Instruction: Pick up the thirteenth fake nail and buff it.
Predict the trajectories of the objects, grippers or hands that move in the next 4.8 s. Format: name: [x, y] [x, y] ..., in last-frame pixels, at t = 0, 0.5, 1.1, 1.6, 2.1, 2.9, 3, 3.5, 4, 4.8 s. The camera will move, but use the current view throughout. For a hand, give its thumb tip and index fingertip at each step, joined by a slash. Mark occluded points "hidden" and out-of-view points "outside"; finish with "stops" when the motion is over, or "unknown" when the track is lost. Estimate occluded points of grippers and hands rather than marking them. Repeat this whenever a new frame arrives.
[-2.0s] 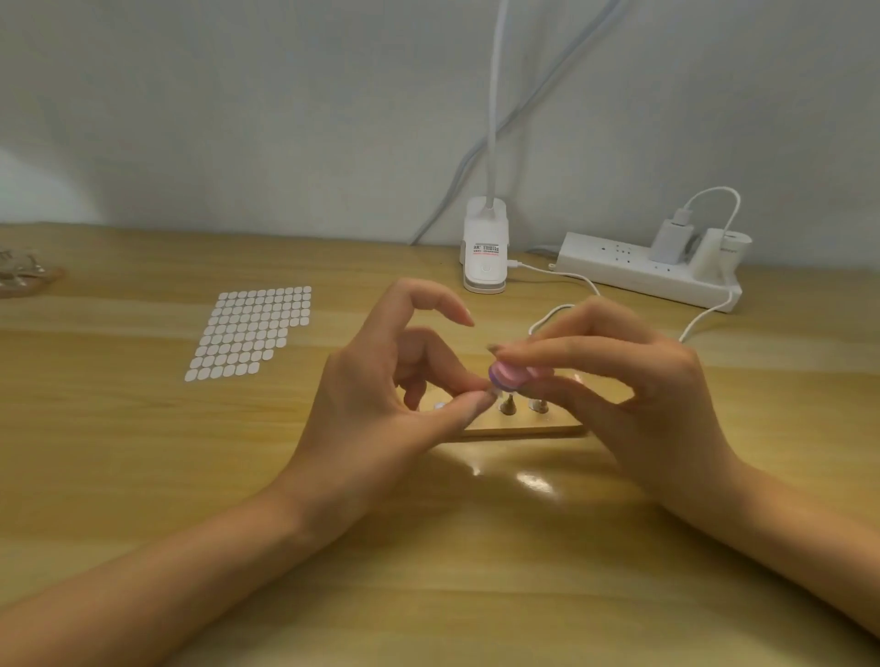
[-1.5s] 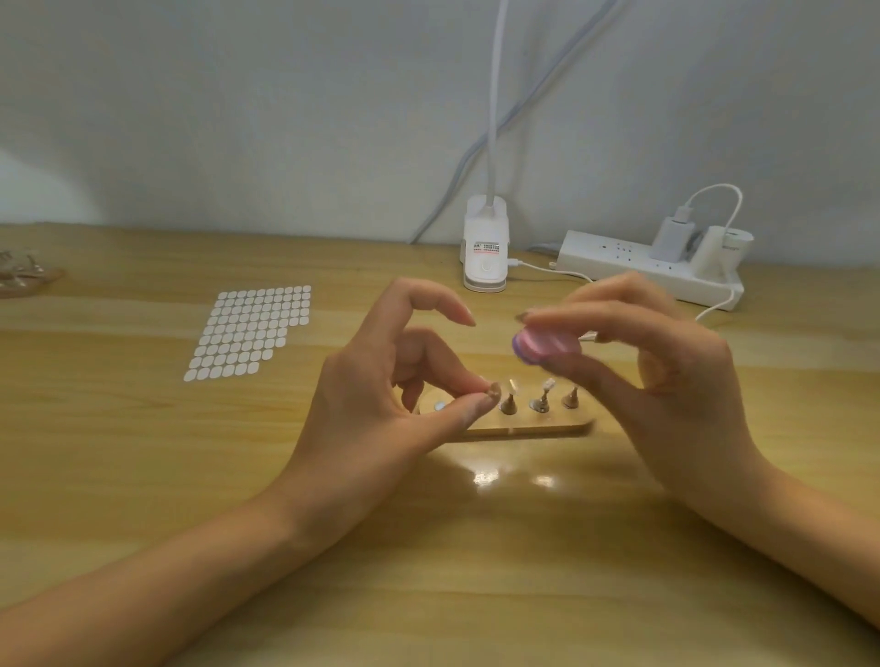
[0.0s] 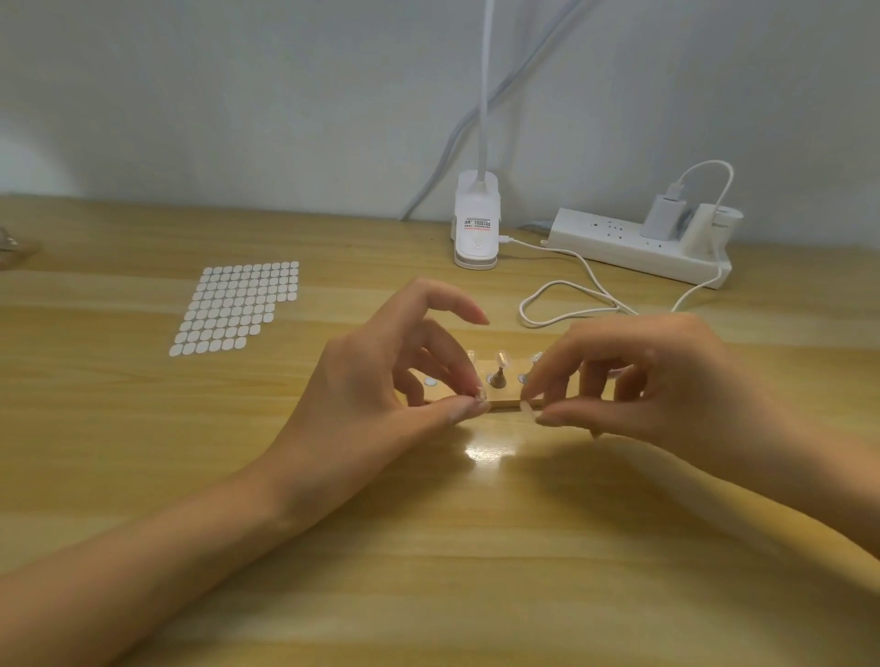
pink and purple nail buffer: hidden hidden hidden hidden hidden hidden hidden hidden [600, 363] [523, 353]
translucent fake nail: [528, 410] [540, 474] hidden hidden [544, 439] [497, 417] [498, 417] [490, 401] [483, 385] [482, 381]
small metal nail holder: [480, 396] [478, 407] [480, 407] [480, 411] [482, 413] [492, 421] [492, 421] [485, 406] [477, 390] [476, 382]
left hand: [492, 396]/[485, 315] [487, 411]/[490, 329] [485, 413]/[488, 333] [487, 422]/[492, 337] [489, 421]/[494, 339] [494, 422]/[503, 334] [498, 422]/[500, 333] [519, 412]/[509, 331] [498, 390]/[473, 313] [511, 384]/[462, 312]
right hand: [541, 422]/[536, 404] [545, 494]/[527, 450] [511, 449]/[520, 446] [556, 455]/[535, 443] [544, 457]/[542, 445] [499, 421]/[506, 409] [499, 422]/[506, 409] [505, 418]/[501, 400] [585, 322]/[573, 309] [513, 362]/[504, 334]

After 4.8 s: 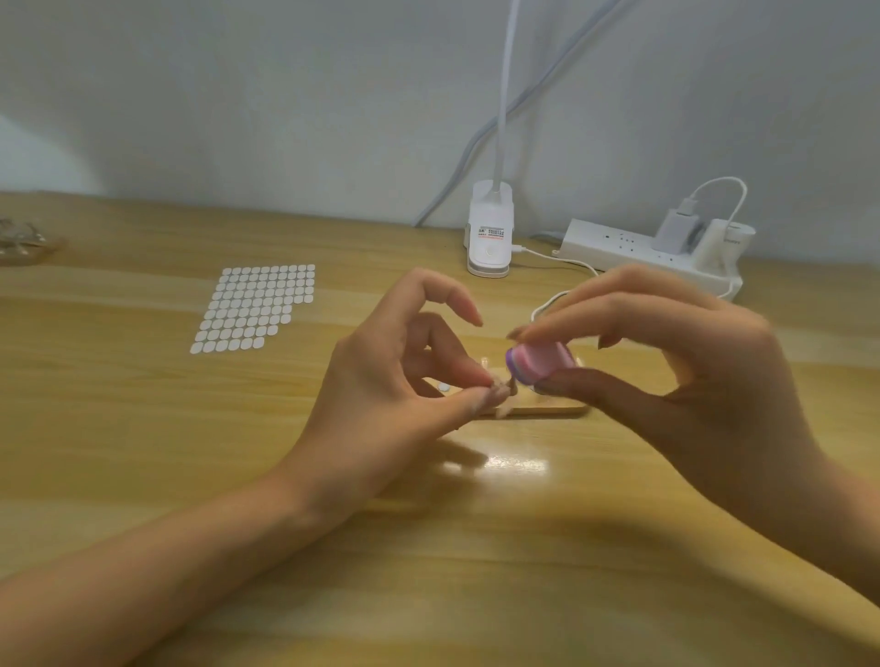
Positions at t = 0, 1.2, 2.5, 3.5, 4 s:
pink and purple nail buffer: [540, 362] hidden [544, 450] stops
translucent fake nail: [498, 388] hidden hidden [466, 360] [451, 366]
small metal nail holder: [492, 389] [419, 327] [470, 364] [461, 368] [451, 378]
left hand: [526, 392]/[480, 320] [437, 340]/[417, 271] [491, 380]/[469, 288] [475, 372]/[451, 284] [465, 382]/[452, 307]
right hand: [530, 371]/[521, 343] [396, 477]/[394, 473] [477, 333]/[477, 334] [470, 372]/[467, 351] [538, 376]/[533, 359]

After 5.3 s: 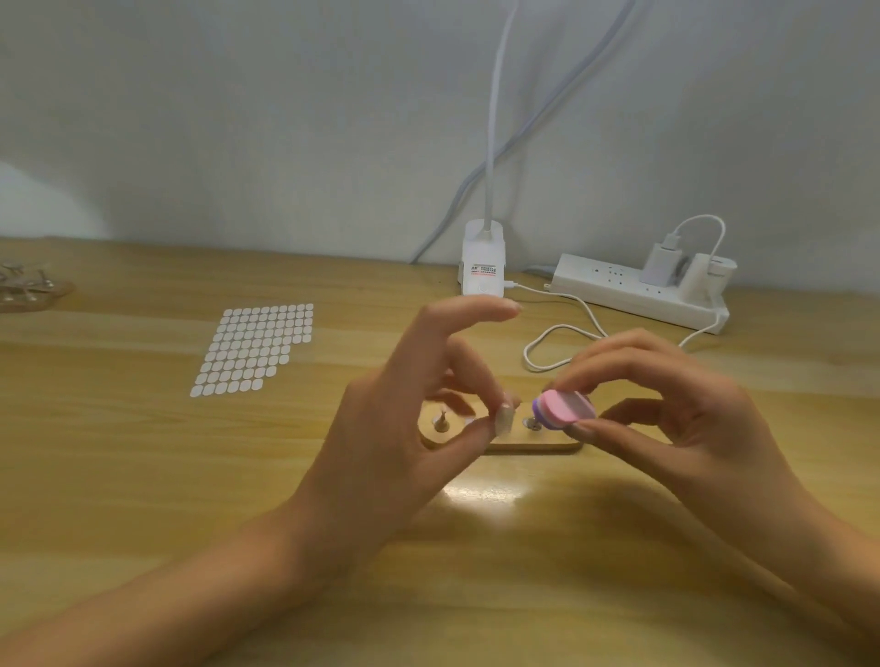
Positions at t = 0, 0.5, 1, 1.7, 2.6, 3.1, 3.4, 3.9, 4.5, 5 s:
pink and purple nail buffer: [562, 408] [500, 396] [497, 419] [498, 424] [523, 406] [517, 431] [575, 355] [538, 402] [516, 447] [494, 460]
left hand: [509, 410]/[509, 299] [507, 412]/[466, 324] [508, 423]/[469, 331] [494, 422]/[459, 328] [519, 427]/[480, 327] [528, 438]/[488, 336] [507, 426]/[474, 329] [506, 430]/[472, 319] [508, 413]/[465, 323] [523, 432]/[478, 331]
right hand: [577, 424]/[554, 388] [505, 403]/[488, 375] [510, 420]/[490, 394] [509, 426]/[493, 395] [518, 423]/[515, 386] [520, 442]/[507, 408] [572, 367]/[574, 328] [539, 410]/[530, 370] [532, 446]/[520, 404] [498, 452]/[486, 433]

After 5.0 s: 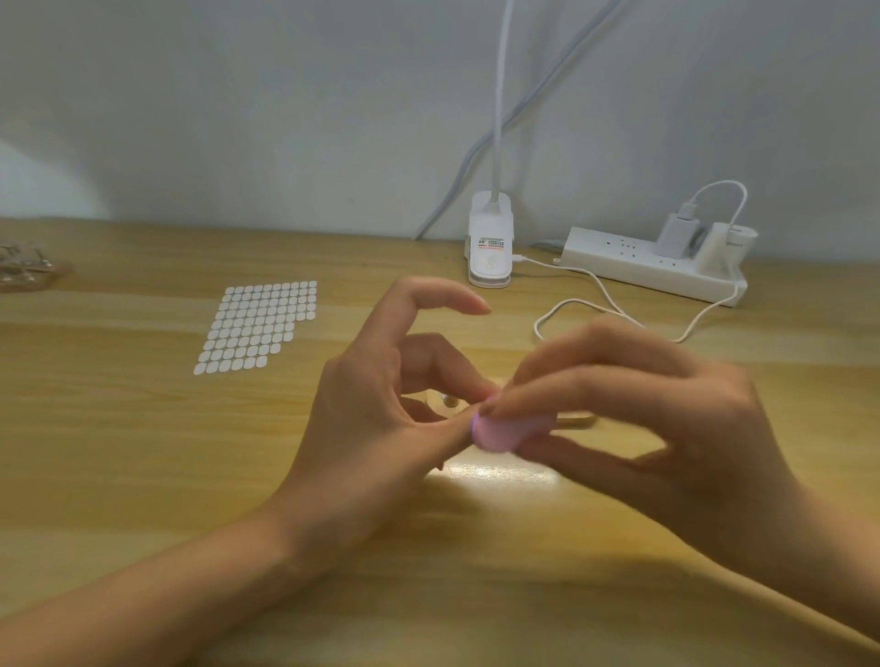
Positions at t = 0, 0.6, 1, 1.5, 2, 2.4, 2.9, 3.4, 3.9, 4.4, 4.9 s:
pink and purple nail buffer: [510, 429] [503, 464] [531, 402] [533, 407] [542, 404] [503, 479] [485, 519] [493, 503] [575, 354] [537, 390] [547, 404]
translucent fake nail: [511, 385] [509, 391] hidden hidden hidden [496, 350] [482, 372] hidden hidden hidden hidden
small metal nail holder: hidden hidden hidden hidden hidden [487, 356] [480, 388] stops
clear fake nail on brass holder: [518, 389] [518, 389] [518, 389] [518, 389] [518, 389] [518, 389] [518, 389] [539, 384] [529, 396] hidden hidden
left hand: [539, 401]/[491, 295] [519, 404]/[486, 305] [532, 406]/[486, 317] [529, 408]/[483, 330] [523, 408]/[486, 329] [512, 358]/[476, 262] [483, 394]/[482, 309] [537, 397]/[556, 299] [534, 406]/[522, 286] [534, 385]/[500, 295] [546, 389]/[504, 309]
right hand: [513, 422]/[500, 402] [523, 443]/[504, 415] [532, 406]/[519, 372] [537, 411]/[520, 379] [546, 414]/[529, 378] [513, 469]/[497, 449] [493, 502]/[478, 486] [499, 486]/[485, 466] [576, 366]/[572, 325] [546, 382]/[540, 357] [555, 388]/[547, 370]

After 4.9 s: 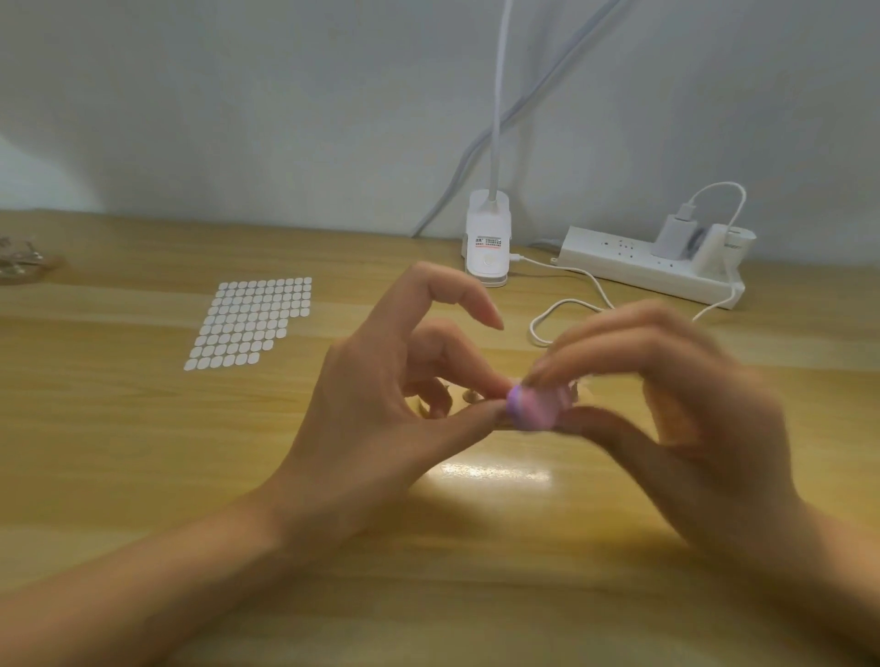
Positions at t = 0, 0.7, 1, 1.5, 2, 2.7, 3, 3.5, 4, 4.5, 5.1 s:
pink and purple nail buffer: [539, 406] [564, 362] [530, 398] [509, 431] [509, 425] [512, 422] [563, 351] [547, 363] [541, 370] [603, 300] [594, 319]
clear fake nail on brass holder: hidden [513, 391] hidden hidden hidden hidden [514, 388] [519, 397] [513, 391] [481, 286] [505, 382]
left hand: [539, 391]/[496, 309] [522, 397]/[501, 284] [521, 394]/[491, 312] [544, 405]/[498, 324] [538, 406]/[507, 323] [553, 391]/[503, 312] [536, 387]/[492, 309] [545, 389]/[497, 316] [531, 396]/[489, 324] [504, 307]/[454, 228] [515, 383]/[541, 323]
right hand: [548, 390]/[539, 372] [562, 361]/[553, 336] [539, 398]/[522, 366] [533, 415]/[516, 382] [536, 407]/[519, 371] [533, 409]/[522, 371] [557, 365]/[552, 327] [547, 365]/[539, 336] [549, 375]/[536, 338] [602, 308]/[598, 272] [593, 330]/[582, 297]

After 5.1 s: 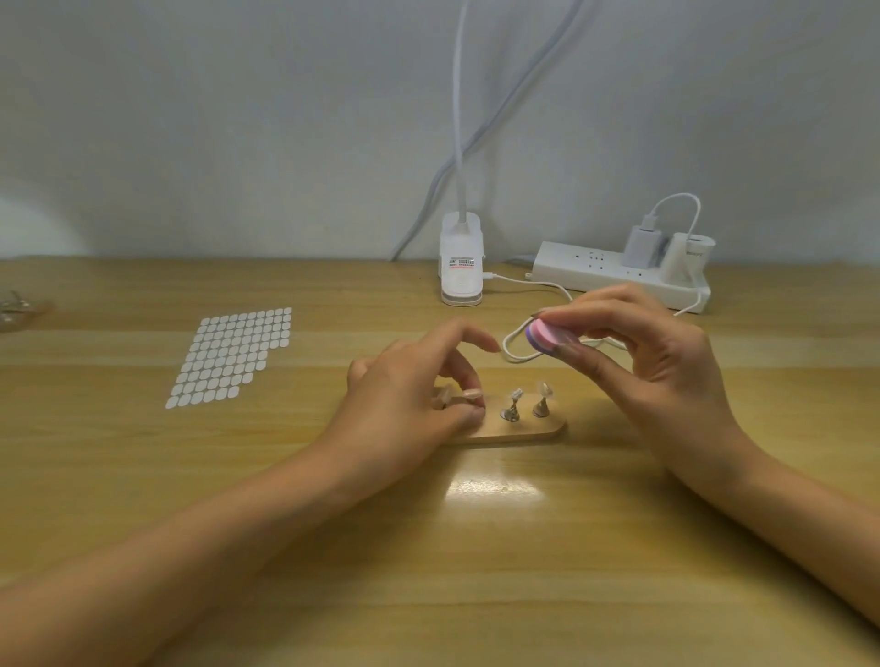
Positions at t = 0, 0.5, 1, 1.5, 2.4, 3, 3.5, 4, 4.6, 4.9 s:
pink and purple nail buffer: [551, 337] [566, 320] [552, 331] [516, 377] [524, 376] [510, 409] [508, 414] [509, 416] [521, 387] [524, 388]
pale fake nail on metal holder: [512, 407] [515, 401] [500, 386] [495, 393] [485, 406] hidden hidden hidden [488, 421] [492, 420]
left hand: [485, 402]/[505, 343] [532, 405]/[541, 351] [513, 388]/[489, 297] [513, 386]/[469, 294] [494, 411]/[456, 344] [489, 419]/[455, 371] [482, 414]/[441, 370] [485, 410]/[444, 370] [484, 423]/[450, 378] [487, 425]/[457, 381]
right hand: [552, 347]/[539, 317] [567, 331]/[559, 305] [555, 343]/[545, 307] [524, 377]/[512, 344] [529, 379]/[515, 359] [514, 397]/[500, 379] [514, 402]/[502, 387] [517, 401]/[502, 385] [522, 384]/[507, 373] [521, 388]/[507, 372]

